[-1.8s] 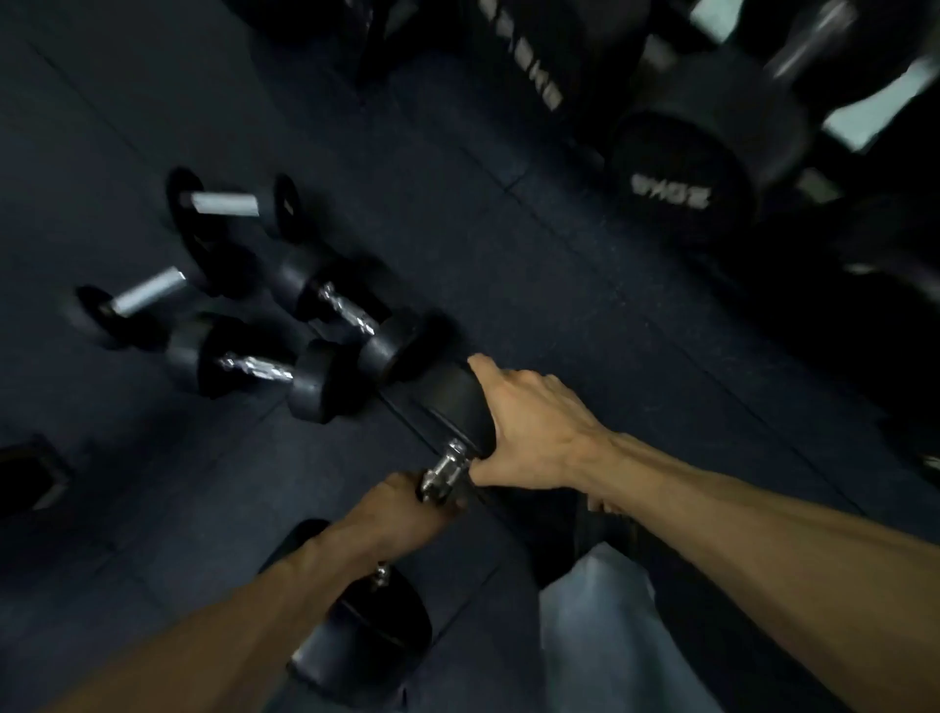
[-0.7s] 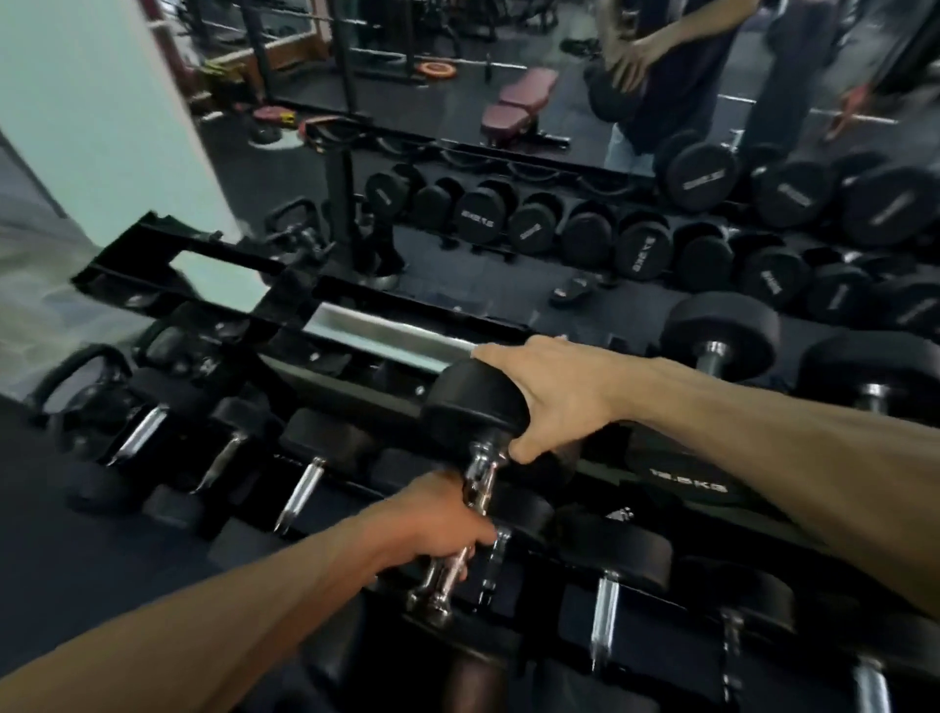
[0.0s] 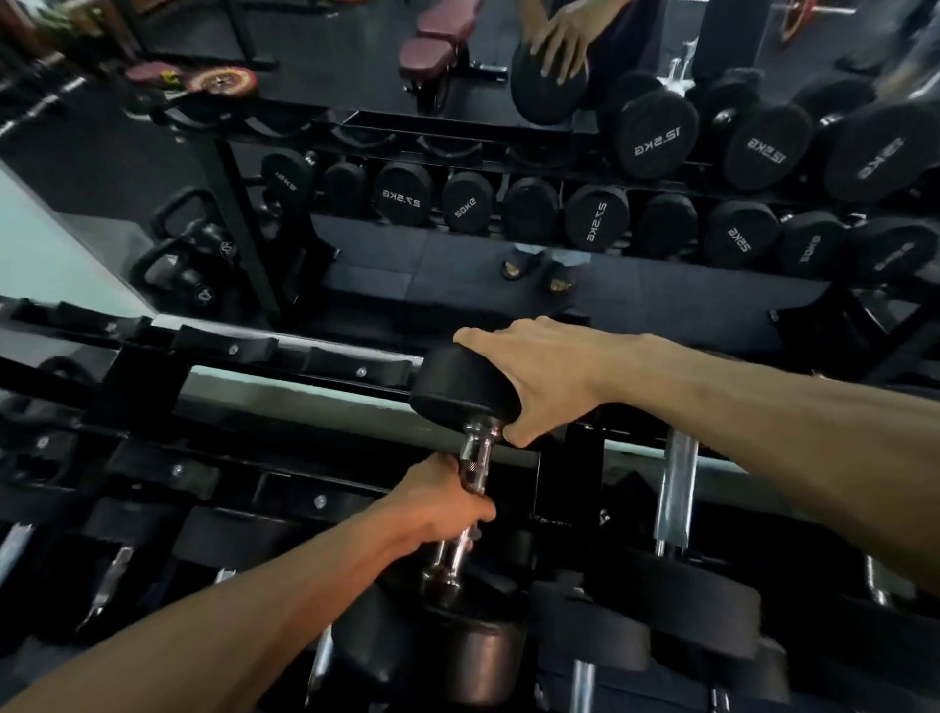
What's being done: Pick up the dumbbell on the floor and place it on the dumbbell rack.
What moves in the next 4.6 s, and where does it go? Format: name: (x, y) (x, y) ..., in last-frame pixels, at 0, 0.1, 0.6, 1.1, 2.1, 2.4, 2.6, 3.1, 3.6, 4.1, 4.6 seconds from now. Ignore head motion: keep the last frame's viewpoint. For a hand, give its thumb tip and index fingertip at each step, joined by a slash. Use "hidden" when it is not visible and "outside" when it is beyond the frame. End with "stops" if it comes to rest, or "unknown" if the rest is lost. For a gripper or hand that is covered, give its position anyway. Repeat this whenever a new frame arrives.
large black dumbbell with contoured chrome handle: (463, 512) (476, 489) (493, 445) (494, 448) (481, 447) stops
left hand: (491, 509)/(481, 494) (502, 490)/(490, 476) (514, 453)/(503, 445) (524, 451)/(504, 440) (348, 521)/(306, 477) outside/(98, 712) outside outside outside outside outside
right hand: (503, 431)/(459, 341) (509, 413)/(468, 327) (521, 378)/(484, 308) (526, 390)/(485, 327) (330, 455)/(305, 371) (145, 687)/(91, 576) outside outside outside outside outside

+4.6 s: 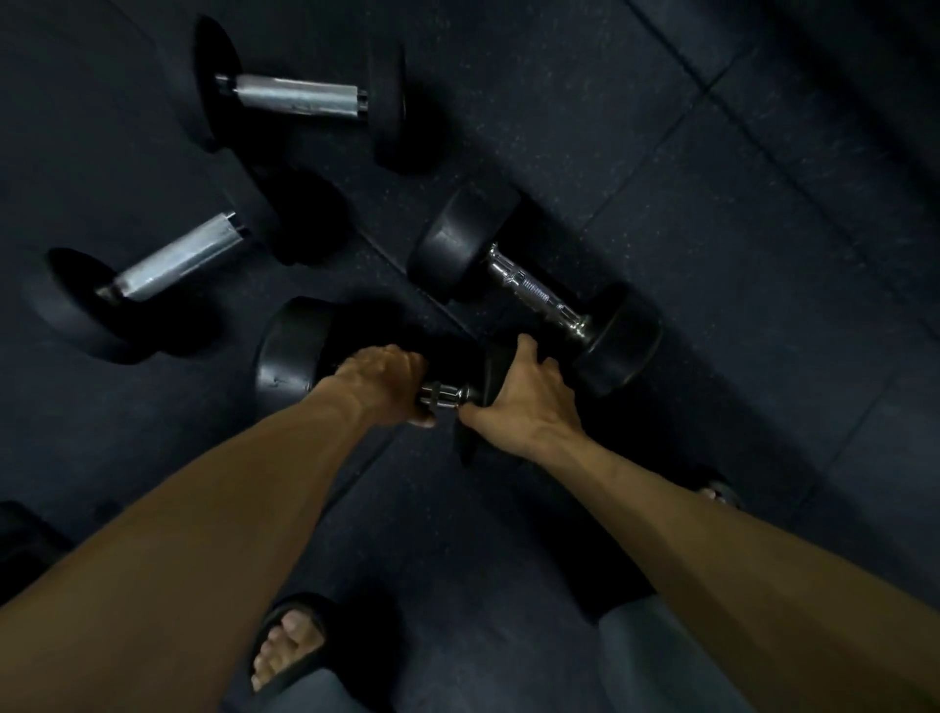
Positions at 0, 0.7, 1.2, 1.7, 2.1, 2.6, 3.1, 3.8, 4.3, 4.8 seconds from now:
black dumbbell with contoured chrome handle: (411, 390) (402, 593) hidden hidden hidden hidden hidden hidden hidden hidden
left hand: (436, 419)/(420, 380) (479, 541)/(440, 530) unknown
right hand: (458, 406)/(518, 335) (505, 481)/(503, 287) unknown

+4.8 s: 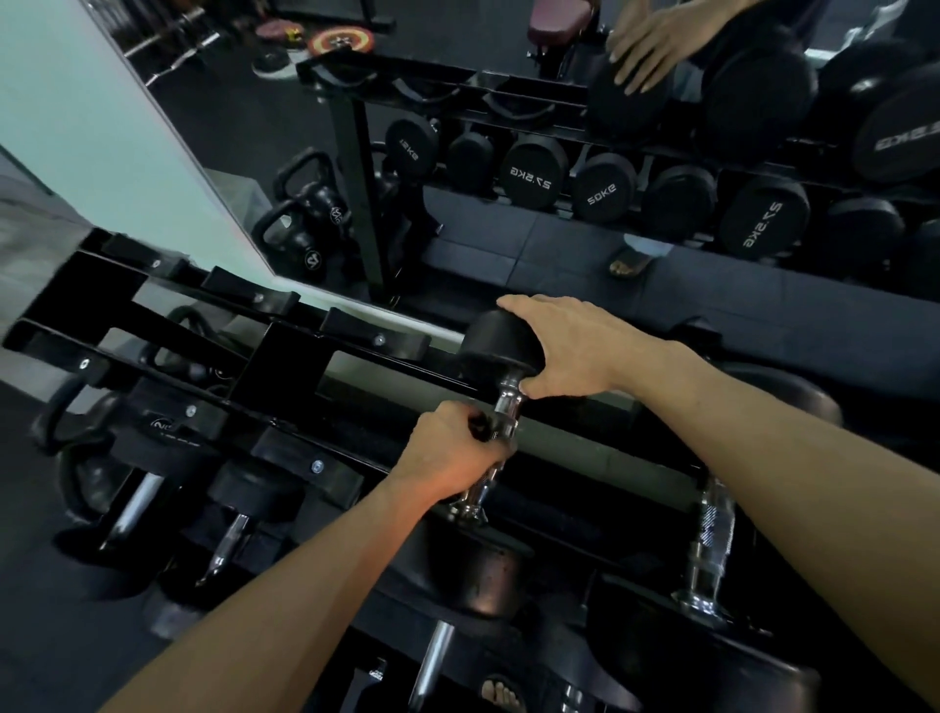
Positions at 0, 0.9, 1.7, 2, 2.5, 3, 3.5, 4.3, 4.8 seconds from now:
left hand: (514, 444)/(496, 437) outside outside outside outside outside outside outside outside
right hand: (513, 395)/(499, 300) outside outside outside outside outside outside outside outside

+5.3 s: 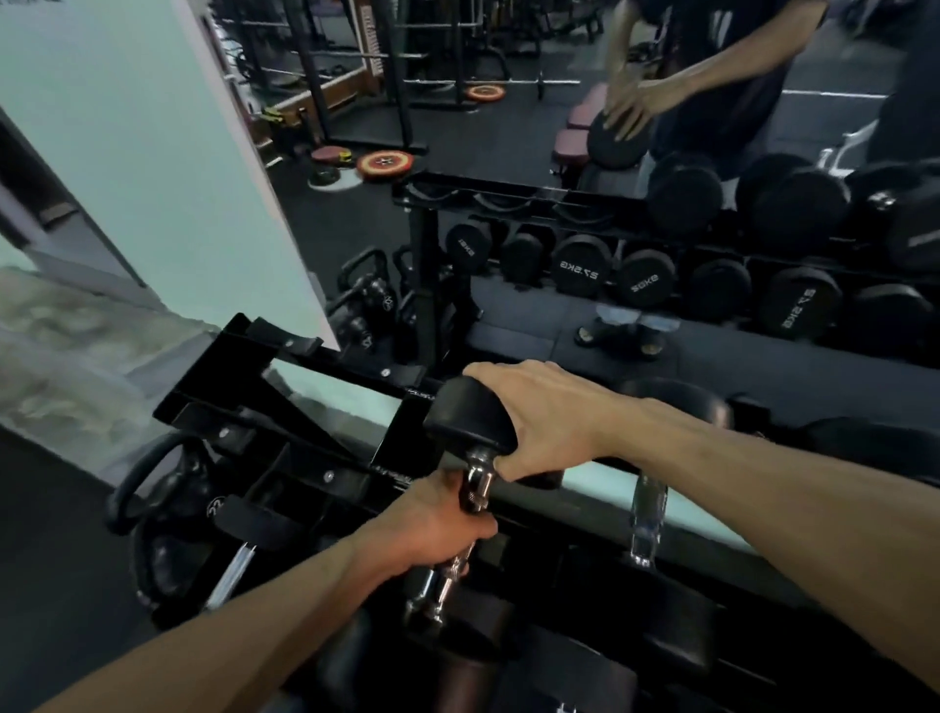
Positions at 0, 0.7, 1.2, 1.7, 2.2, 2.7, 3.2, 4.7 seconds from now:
black dumbbell with contoured chrome handle: (455, 541) (472, 437) (470, 442) stops
left hand: (494, 519)/(486, 493) (504, 431)/(494, 419) (505, 431)/(493, 419) (505, 435)/(494, 422) (499, 426)/(484, 425) (400, 484)/(363, 445) outside outside
right hand: (489, 467)/(474, 406) (489, 384)/(460, 345) (491, 389)/(462, 346) (497, 398)/(463, 339) (486, 402)/(467, 330) (403, 424)/(390, 335) outside/(63, 592) outside

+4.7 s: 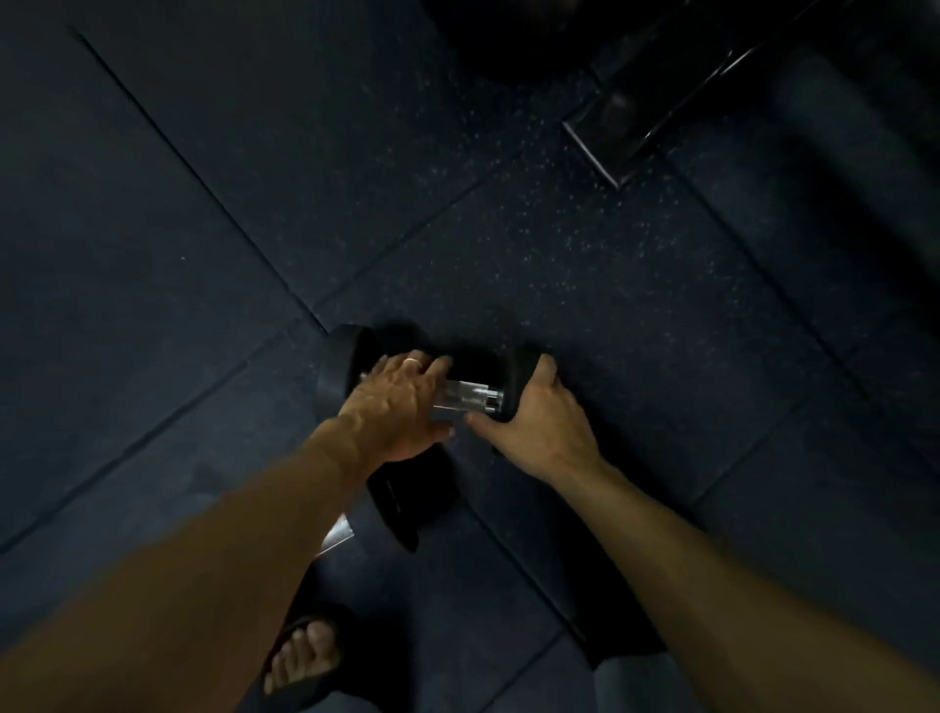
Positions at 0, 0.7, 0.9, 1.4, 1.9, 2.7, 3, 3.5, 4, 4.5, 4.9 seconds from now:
small black dumbbell with straight silver handle: (438, 391) (437, 375) (443, 364) hidden hidden hidden hidden hidden hidden hidden hidden
left hand: (457, 422)/(450, 350) (465, 397)/(446, 370) (486, 393)/(460, 353) unknown
right hand: (466, 414)/(541, 355) (511, 368)/(549, 286) (556, 335)/(595, 206) unknown

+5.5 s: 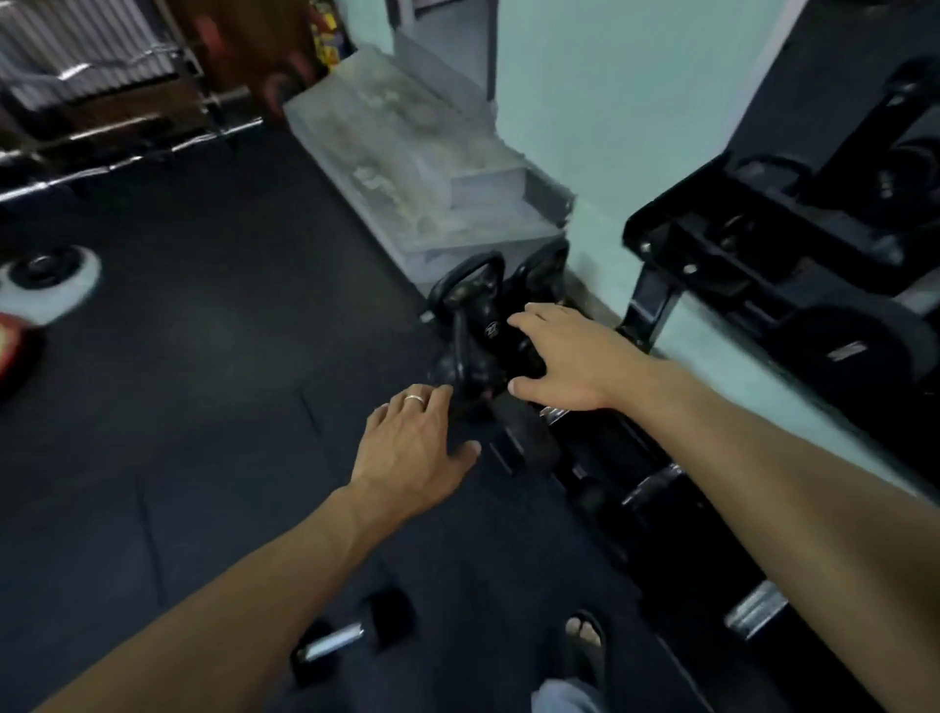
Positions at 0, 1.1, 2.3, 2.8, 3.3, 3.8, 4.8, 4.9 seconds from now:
small black dumbbell with straight silver handle: (335, 641) (333, 638) (328, 551) (474, 338) (653, 126) (802, 110) (806, 155) (809, 150)
left hand: (482, 435)/(450, 380) (342, 657)/(338, 619) (363, 549)/(353, 537) (495, 375)/(491, 347) (646, 214)/(641, 191) (775, 179)/(764, 164) (780, 210)/(758, 200) (774, 190)/(753, 185)
right hand: (507, 385)/(510, 310) (351, 640)/(375, 596) (382, 519)/(379, 478) (538, 314)/(520, 257) (705, 153)/(686, 95) (831, 131)/(809, 89) (819, 171)/(825, 129) (813, 171)/(840, 123)

